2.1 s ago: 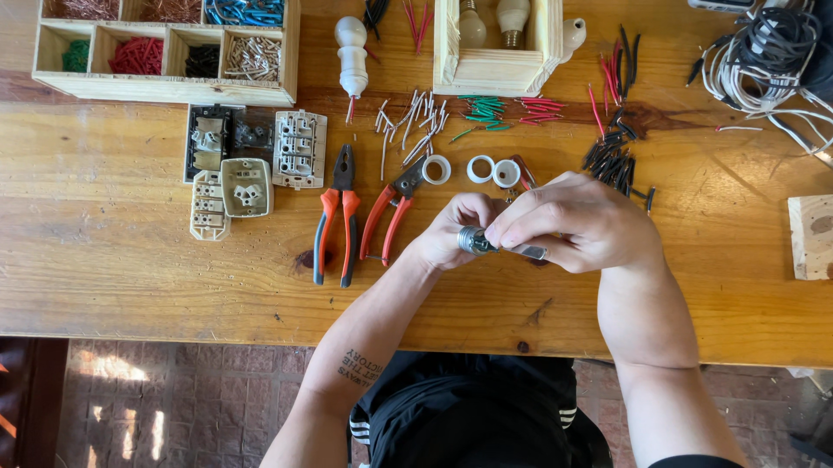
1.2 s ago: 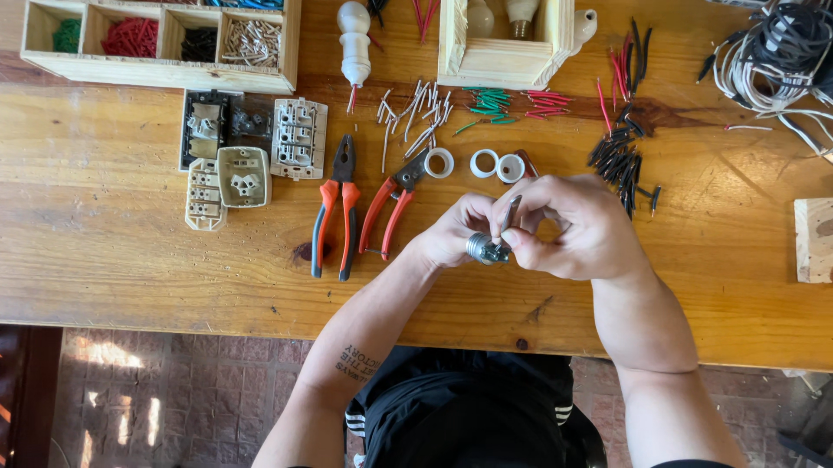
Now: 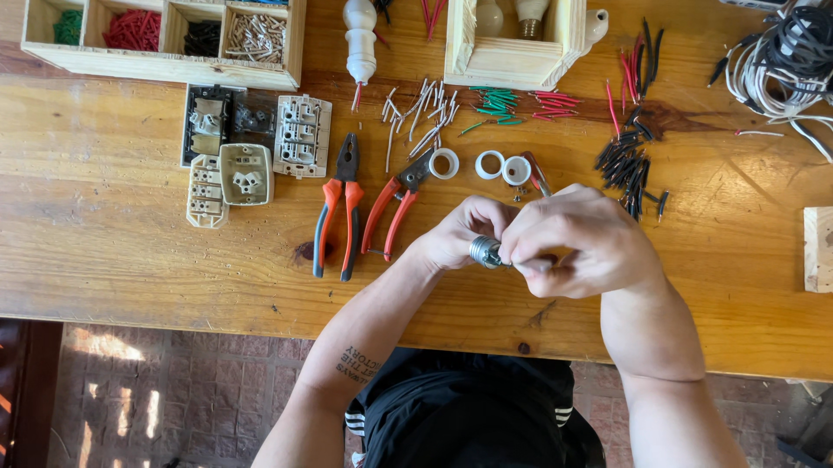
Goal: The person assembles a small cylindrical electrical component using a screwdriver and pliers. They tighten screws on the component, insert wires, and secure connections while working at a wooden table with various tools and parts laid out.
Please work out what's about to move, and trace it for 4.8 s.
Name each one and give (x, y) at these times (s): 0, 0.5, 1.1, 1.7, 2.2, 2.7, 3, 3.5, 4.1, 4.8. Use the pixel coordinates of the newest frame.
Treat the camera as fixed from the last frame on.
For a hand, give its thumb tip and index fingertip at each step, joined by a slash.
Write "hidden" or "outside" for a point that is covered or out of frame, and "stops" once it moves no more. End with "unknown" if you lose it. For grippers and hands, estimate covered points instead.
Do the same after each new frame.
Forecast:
metal tweezers: (534, 263) (533, 257) (540, 272) (533, 278) (540, 275) (540, 281) (540, 284) (538, 260) (545, 239) (536, 272)
right hand: (509, 257)/(511, 266) (512, 251)/(513, 257) (512, 260)/(517, 276) (511, 268)/(512, 280) (513, 263)/(516, 278) (516, 268)/(517, 283) (517, 272)/(514, 284) (513, 258)/(513, 264) (527, 242)/(527, 239) (517, 265)/(516, 272)

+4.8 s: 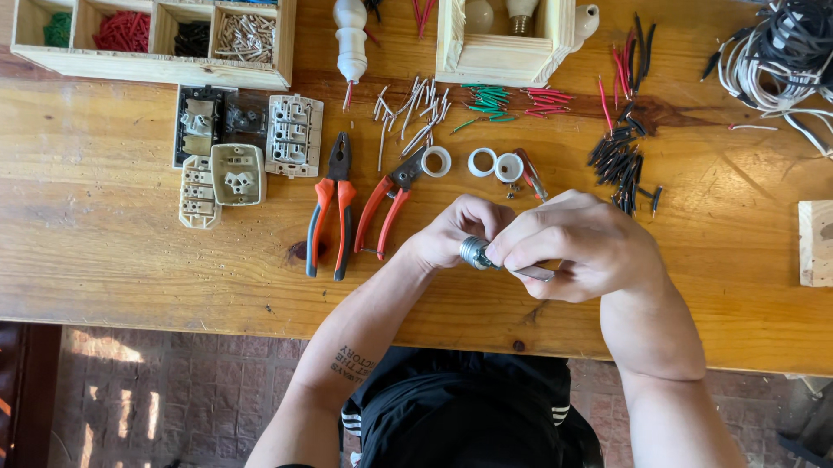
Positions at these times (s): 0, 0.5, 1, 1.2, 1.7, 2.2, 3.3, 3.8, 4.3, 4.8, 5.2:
threaded metal lamp socket core: (478, 254) (480, 252) (479, 252) (480, 252) (483, 255) (479, 246) (472, 234) (473, 235) (472, 234) (464, 225) (457, 218)
metal tweezers: (525, 270) (531, 273) (529, 276) (531, 266) (520, 217) (548, 215) (536, 261) (548, 257) (522, 276) (576, 208) (538, 213)
left hand: (489, 255)/(492, 245) (490, 250)/(495, 242) (491, 252)/(496, 243) (491, 253)/(495, 243) (492, 255)/(497, 245) (492, 243)/(488, 241) (481, 236)/(487, 228) (481, 237)/(486, 227) (483, 237)/(489, 226) (469, 223)/(474, 215) (463, 219)/(467, 211)
right hand: (506, 264)/(504, 270) (510, 275)/(507, 276) (505, 274)/(505, 278) (507, 268)/(506, 266) (509, 233)/(508, 225) (537, 222)/(548, 208) (506, 253)/(514, 264) (519, 249)/(530, 257) (498, 262)/(501, 274) (556, 216)/(570, 214) (531, 219)/(534, 209)

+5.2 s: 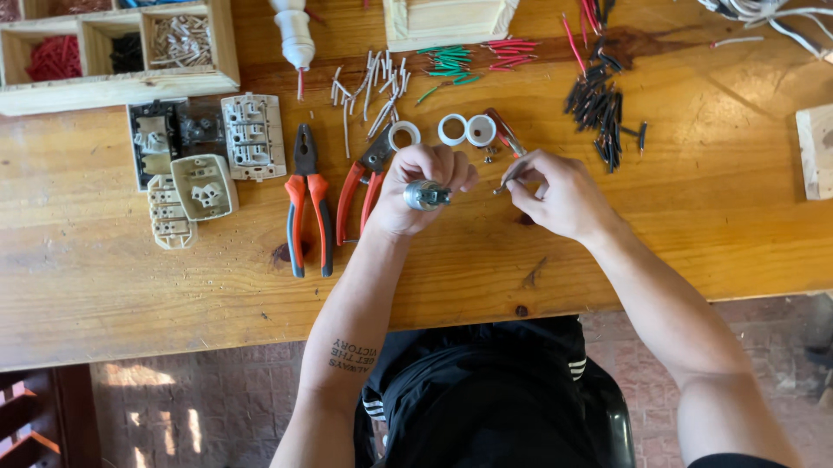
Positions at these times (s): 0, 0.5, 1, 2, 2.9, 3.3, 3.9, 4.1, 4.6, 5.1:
threaded metal lamp socket core: (426, 195) (424, 198) (422, 200) (460, 217) (444, 220) (425, 215) (436, 217) (438, 218) (446, 217) (445, 218)
metal tweezers: (514, 174) (523, 177) hidden hidden hidden (516, 197) (522, 184) (553, 174) (511, 212) (511, 213)
left hand: (431, 195)/(436, 186) (431, 195)/(431, 190) (428, 197)/(430, 192) (469, 217)/(475, 203) (457, 225)/(475, 208) (427, 212)/(438, 206) (441, 218)/(447, 211) (440, 219)/(448, 212) (451, 213)/(458, 209) (454, 219)/(460, 210)
right hand: (508, 182)/(509, 171) (529, 192)/(530, 177) (504, 201)/(509, 204) (451, 221)/(465, 224) (437, 242)/(423, 229) (526, 142)/(522, 138) (531, 192)/(537, 200) (555, 178)/(553, 166) (472, 226)/(468, 237) (479, 220)/(469, 232)

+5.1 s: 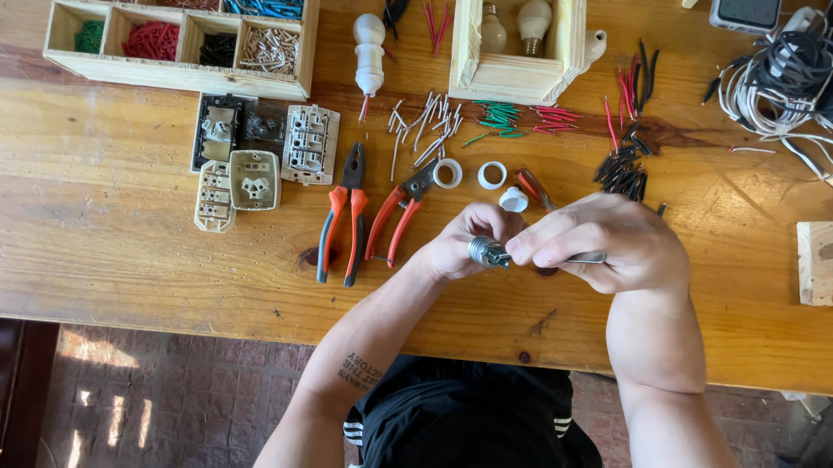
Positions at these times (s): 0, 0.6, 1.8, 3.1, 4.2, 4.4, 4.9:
metal tweezers: (570, 259) (567, 261) (572, 253) (547, 234) (568, 256) stops
right hand: (542, 259)/(532, 267) (547, 270)/(537, 262) (541, 255)/(532, 264) (528, 246)/(520, 244) (542, 259)/(532, 265) (543, 262)/(533, 268) (538, 265)/(532, 271)

